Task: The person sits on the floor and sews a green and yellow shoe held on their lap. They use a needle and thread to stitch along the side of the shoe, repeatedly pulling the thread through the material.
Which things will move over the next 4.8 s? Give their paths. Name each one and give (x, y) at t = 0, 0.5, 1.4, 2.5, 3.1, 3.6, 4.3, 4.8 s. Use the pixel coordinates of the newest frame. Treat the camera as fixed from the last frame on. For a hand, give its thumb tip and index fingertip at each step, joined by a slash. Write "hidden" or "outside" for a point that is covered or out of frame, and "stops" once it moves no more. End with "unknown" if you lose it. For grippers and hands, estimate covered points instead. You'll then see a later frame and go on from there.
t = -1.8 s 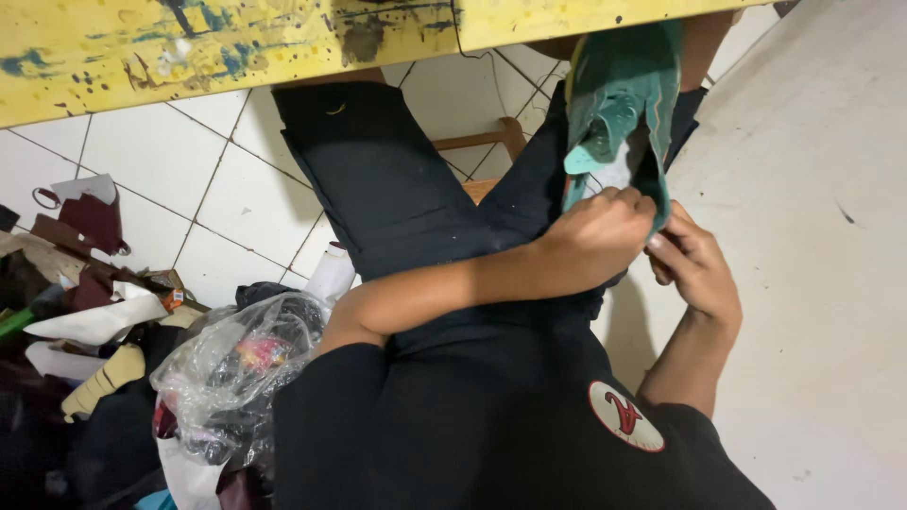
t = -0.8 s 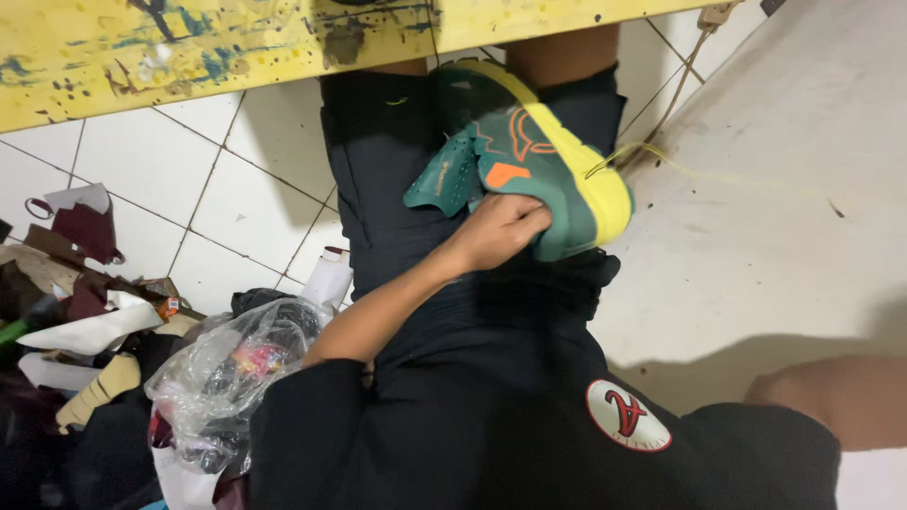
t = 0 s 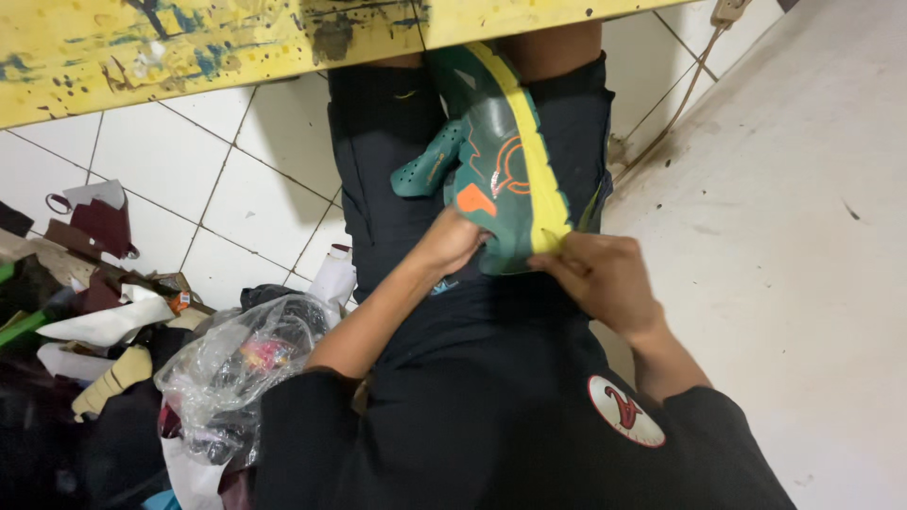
green and yellow shoe: (503, 159) (507, 151) (501, 143) (503, 142) stops
sewing awl needle: hidden hidden hidden (625, 195) (569, 233) (573, 234) (564, 225) (584, 205)
yellow thread: (590, 205) (587, 204) (593, 189) (589, 161) stops
left hand: (506, 212)/(516, 189) (478, 187)/(468, 153) (496, 214)/(497, 210) (529, 236)/(496, 243) (524, 239)/(501, 245) (519, 237)/(497, 246) (526, 231)/(488, 246) (514, 211)/(498, 235)
right hand: (530, 259)/(588, 270) (538, 240)/(593, 268) (522, 248)/(567, 257) (668, 138)/(691, 141) (557, 233)/(551, 218) (568, 235)/(555, 220) (555, 223)/(563, 231) (564, 213)/(570, 207)

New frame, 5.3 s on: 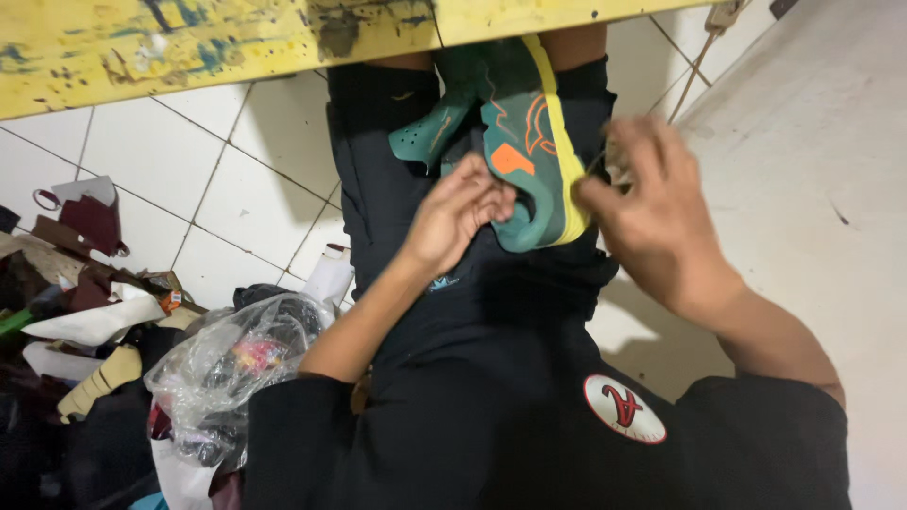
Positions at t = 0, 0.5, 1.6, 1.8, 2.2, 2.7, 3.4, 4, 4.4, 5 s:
sewing awl needle: (595, 195) (594, 195) hidden hidden hidden hidden hidden (601, 212) (641, 211) (646, 244)
yellow thread: (588, 167) (588, 167) (599, 168) (599, 166) (599, 164) (599, 167) (598, 171) (606, 170) (605, 196) (595, 196)
left hand: (495, 188)/(500, 180) (527, 208)/(527, 208) (530, 205)/(533, 208) (537, 202)/(540, 215) (529, 200)/(537, 200) (503, 177)/(507, 172) (526, 210)/(530, 217) (536, 217)/(537, 215) (527, 212)/(525, 208) (514, 209)/(520, 203)
right hand: (594, 198)/(594, 185) (588, 227)/(579, 207) (587, 221)/(580, 211) (587, 218)/(583, 210) (588, 217)/(579, 208) (583, 218)/(578, 210) (589, 223)/(587, 215) (594, 213)/(610, 212) (646, 208)/(640, 217) (606, 232)/(601, 209)

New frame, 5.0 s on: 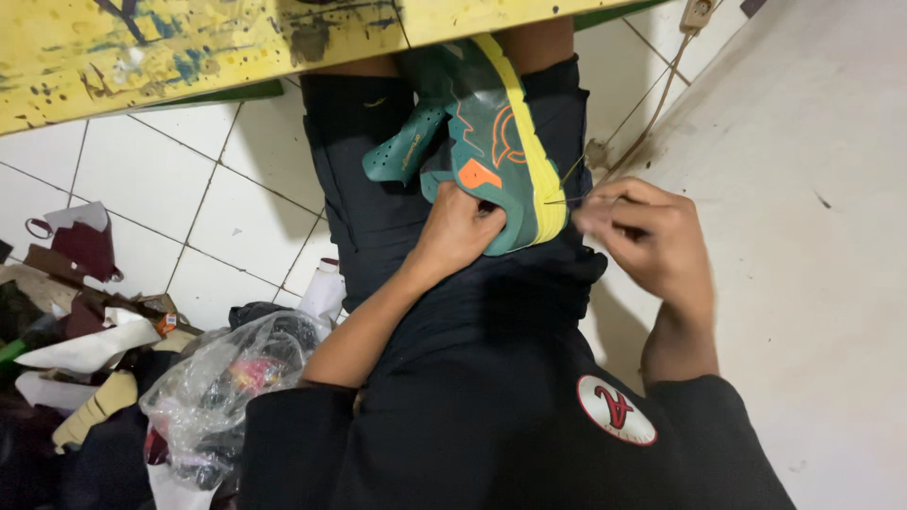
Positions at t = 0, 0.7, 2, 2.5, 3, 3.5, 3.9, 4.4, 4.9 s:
sewing awl needle: (624, 229) hidden hidden hidden hidden hidden hidden (594, 217) (562, 254)
yellow thread: (572, 187) (548, 199) (577, 189) (577, 184) (580, 192) (574, 191) (579, 187) (574, 182) (571, 180)
left hand: (496, 206)/(501, 200) (488, 201)/(499, 194) (475, 200)/(463, 228) (440, 202)/(457, 192) (494, 214)/(487, 221) (484, 216)/(498, 214) (483, 212)/(489, 222) (514, 245)/(483, 251) (513, 243)/(483, 249)
right hand: (584, 221)/(578, 198) (555, 193)/(554, 200) (510, 247)/(564, 240) (520, 234)/(548, 246) (525, 240)/(557, 246) (518, 238)/(547, 243) (527, 245)/(546, 240) (605, 186)/(607, 158) (540, 248)/(532, 231)

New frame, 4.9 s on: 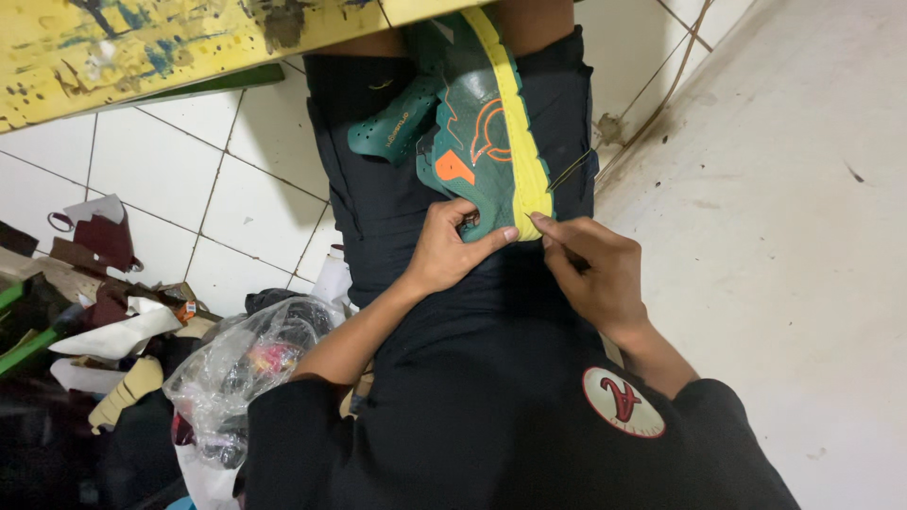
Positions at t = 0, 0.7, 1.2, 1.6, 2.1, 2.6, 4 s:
sewing awl needle: (561, 242) (562, 237) (563, 219) (542, 206) (566, 194) hidden (606, 202)
left hand: (512, 231)/(480, 238) (514, 226)/(468, 236) (518, 222)/(476, 231) (515, 215)/(479, 228) (500, 204)/(502, 202) (504, 189)/(501, 204) (500, 190)/(479, 219)
right hand: (539, 237)/(530, 219) (546, 232)/(533, 214) (545, 215)/(538, 212) (532, 210)/(536, 209) (564, 206)/(560, 198) (579, 212)/(559, 179) (595, 193)/(589, 201)

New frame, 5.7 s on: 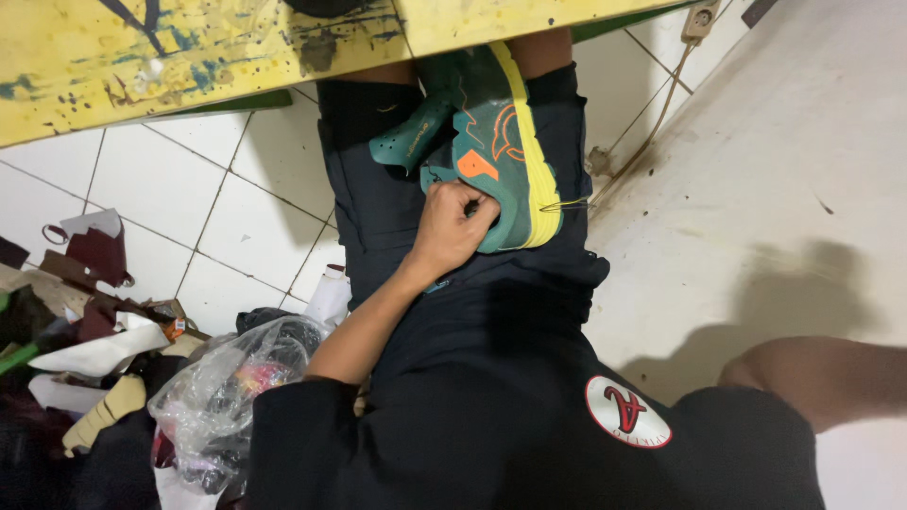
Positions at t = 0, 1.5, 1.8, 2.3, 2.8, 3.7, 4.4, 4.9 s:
sewing awl needle: hidden hidden hidden hidden (595, 209) (570, 253) (558, 243) (550, 220)
left hand: (489, 201)/(477, 228) (500, 217)/(494, 223) (493, 216)/(486, 226) (488, 215)/(486, 227) (515, 241)/(475, 251) (517, 239)/(471, 248) (519, 236)/(471, 249) (520, 231)/(482, 246)
right hand: (753, 218)/(797, 170) (524, 242)/(555, 229) (518, 244)/(552, 254) (527, 248)/(554, 231) (590, 203)/(613, 164) (546, 244)/(543, 230) (548, 240)/(545, 241) (532, 227)/(545, 222)

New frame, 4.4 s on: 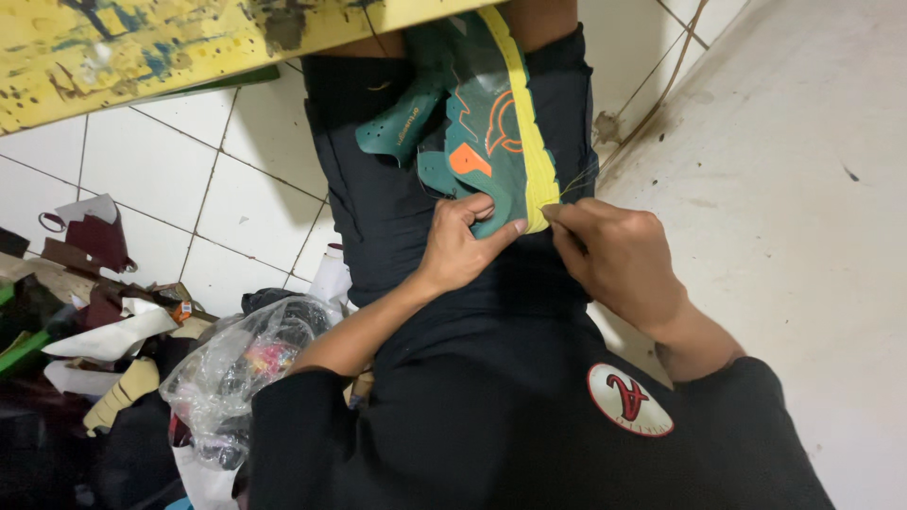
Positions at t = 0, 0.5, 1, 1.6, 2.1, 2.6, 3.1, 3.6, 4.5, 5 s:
green and yellow shoe: (496, 122) (488, 119) (508, 122) (502, 124) (497, 121) (522, 116) (505, 121) stops
sewing awl needle: (564, 228) (555, 201) hidden hidden hidden (668, 150) (614, 228) (598, 199) (579, 214) (721, 227)
yellow thread: (578, 177) hidden hidden hidden hidden (629, 158) (581, 194) (564, 181) (556, 181) (658, 180)
left hand: (522, 220)/(471, 236) (524, 215)/(483, 231) (506, 208)/(510, 213) (520, 195)/(519, 207) (518, 200)/(526, 194) (537, 196)/(519, 213) (507, 186)/(487, 216) (499, 185)/(485, 210) (498, 185)/(492, 205) (495, 185)/(477, 209)
right hand: (553, 225)/(551, 226) (536, 209)/(550, 203) (595, 205)/(579, 189) (589, 212)/(565, 189) (577, 193)/(576, 195) (665, 148)/(673, 142) (618, 224)/(597, 191) (560, 181)/(555, 173) (549, 191)/(547, 190) (761, 183)/(717, 192)

